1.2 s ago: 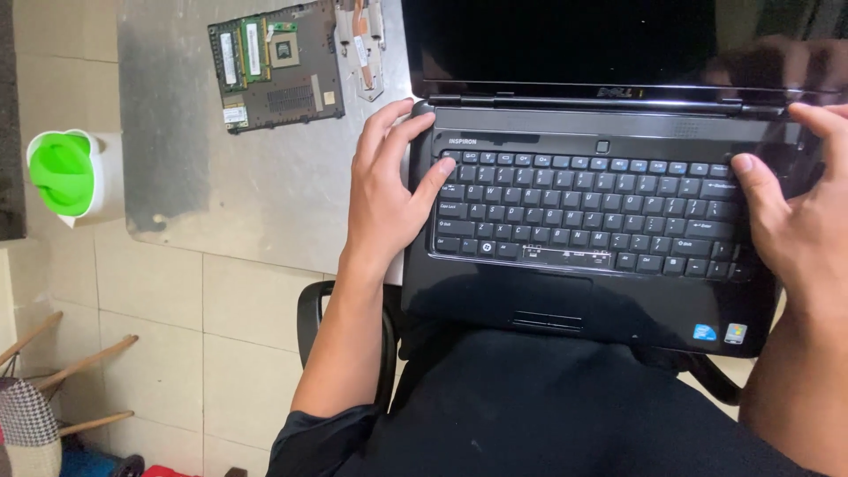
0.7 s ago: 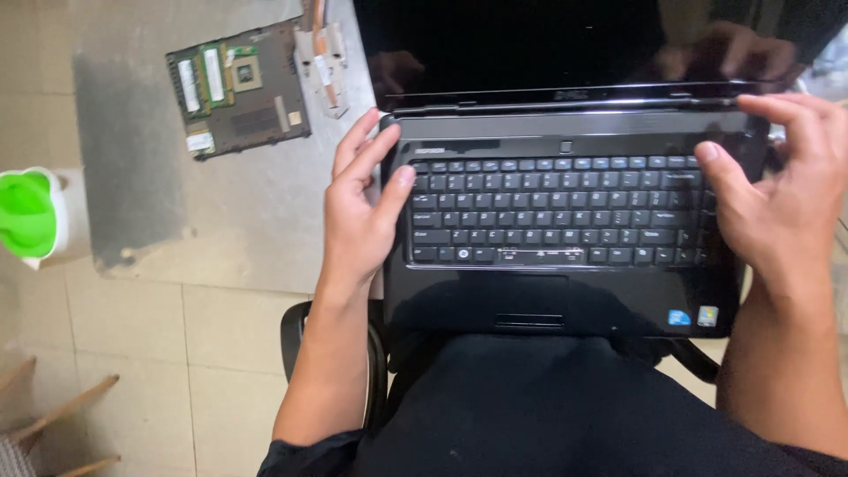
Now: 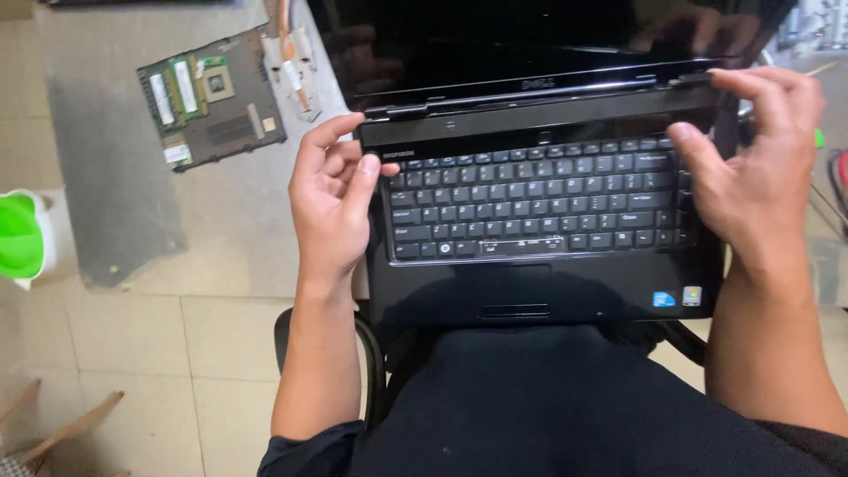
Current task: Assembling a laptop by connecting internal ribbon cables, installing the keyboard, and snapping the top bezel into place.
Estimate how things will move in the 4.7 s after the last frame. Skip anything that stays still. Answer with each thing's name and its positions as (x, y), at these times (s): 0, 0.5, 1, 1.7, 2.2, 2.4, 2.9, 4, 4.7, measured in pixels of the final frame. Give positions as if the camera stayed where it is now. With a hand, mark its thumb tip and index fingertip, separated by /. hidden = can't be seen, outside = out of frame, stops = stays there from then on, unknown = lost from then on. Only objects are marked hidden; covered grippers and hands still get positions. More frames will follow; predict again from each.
left hand: (371, 156)/(359, 122) (359, 143)/(359, 123) (370, 143)/(367, 118) (361, 144)/(363, 113) (363, 155)/(346, 121) (365, 157)/(358, 124) (379, 147)/(391, 129) (377, 156)/(381, 134) (370, 150)/(343, 110)
right hand: (677, 123)/(715, 77) (727, 94)/(727, 83) (703, 101)/(711, 82) (723, 82)/(727, 74) unknown

